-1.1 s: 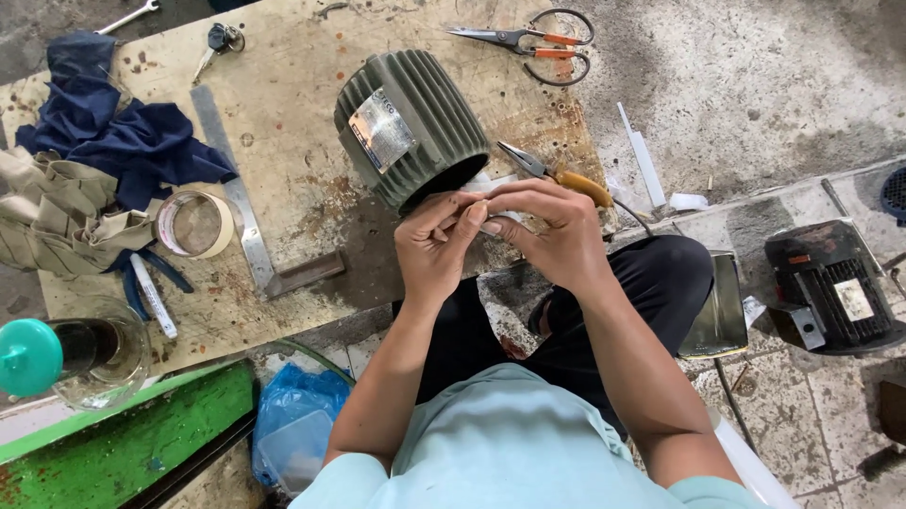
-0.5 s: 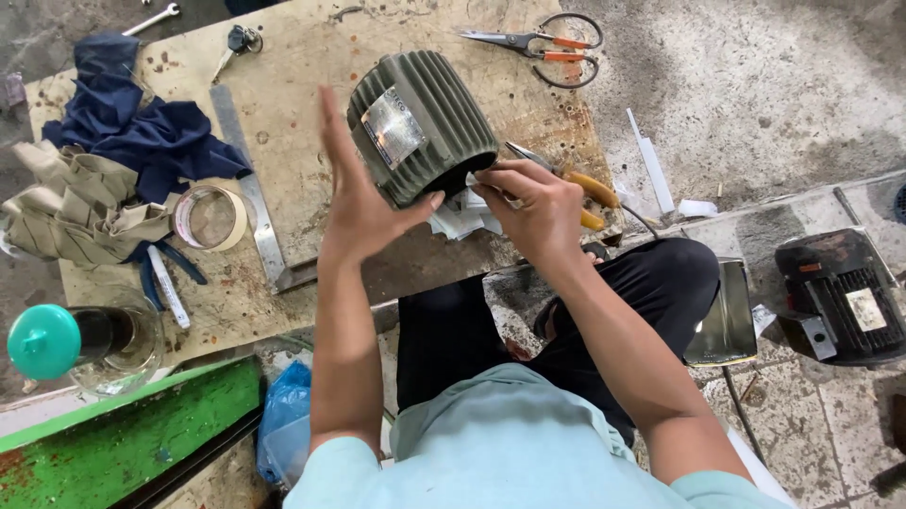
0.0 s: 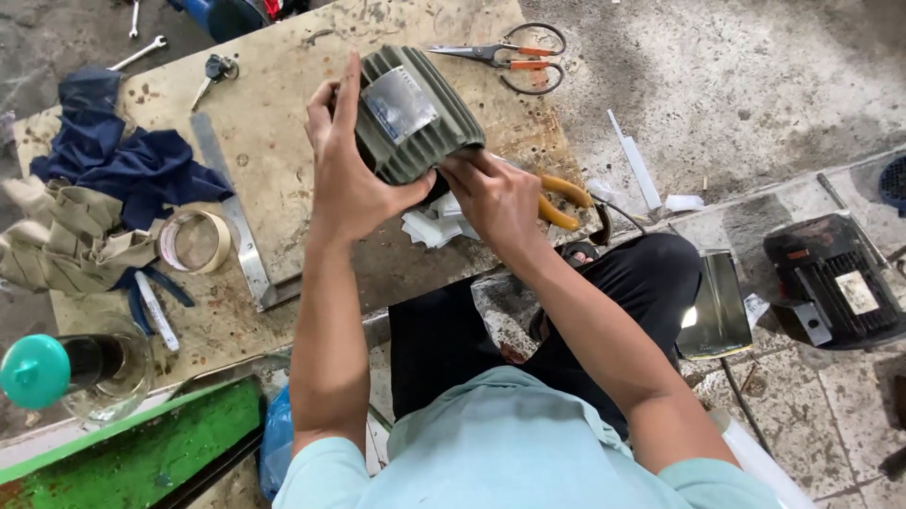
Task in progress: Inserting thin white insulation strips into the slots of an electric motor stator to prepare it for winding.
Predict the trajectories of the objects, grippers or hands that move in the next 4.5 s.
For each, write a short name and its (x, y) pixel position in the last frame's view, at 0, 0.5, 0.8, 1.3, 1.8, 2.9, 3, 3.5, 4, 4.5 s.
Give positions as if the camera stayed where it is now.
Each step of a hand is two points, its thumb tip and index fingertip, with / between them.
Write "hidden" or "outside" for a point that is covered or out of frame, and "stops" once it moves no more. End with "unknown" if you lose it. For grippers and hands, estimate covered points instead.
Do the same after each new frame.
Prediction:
green finned motor stator: (412, 115) (427, 98) (429, 94) (430, 94) (430, 89) (435, 91) (434, 89) (399, 137) (380, 143) (380, 143)
thin white insulation strip: hidden hidden hidden hidden hidden hidden hidden hidden (472, 192) (488, 219)
left hand: (434, 175)/(347, 62) (478, 154)/(395, 32) (481, 143)/(399, 29) (483, 138)/(400, 27) (481, 140)/(401, 24) (477, 145)/(407, 28) (474, 147)/(406, 31) (415, 196)/(330, 102) (443, 227)/(426, 204) (480, 215)/(484, 204)
right hand: (445, 165)/(444, 160) (460, 145)/(469, 156) (468, 159)/(473, 153) (455, 162)/(465, 159) (455, 161)/(467, 157) (471, 134)/(479, 140) (472, 137)/(478, 135) (470, 203)/(463, 186) (477, 195)/(477, 185) (499, 220)/(496, 212)

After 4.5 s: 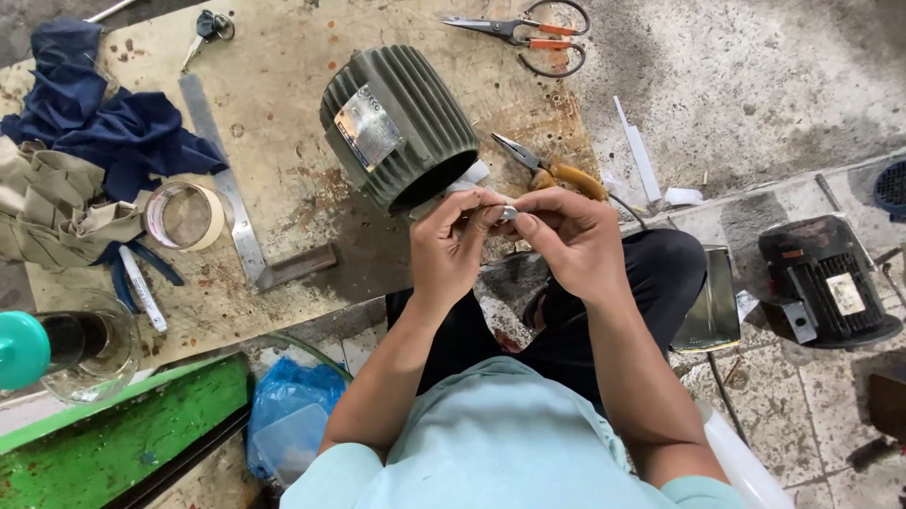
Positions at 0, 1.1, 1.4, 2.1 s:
thin white insulation strip: (508, 213) (521, 208) (520, 199) (515, 206)
right hand: (519, 215)/(516, 207) (534, 198)/(526, 197) (533, 194)/(527, 192) (526, 200)/(523, 201)

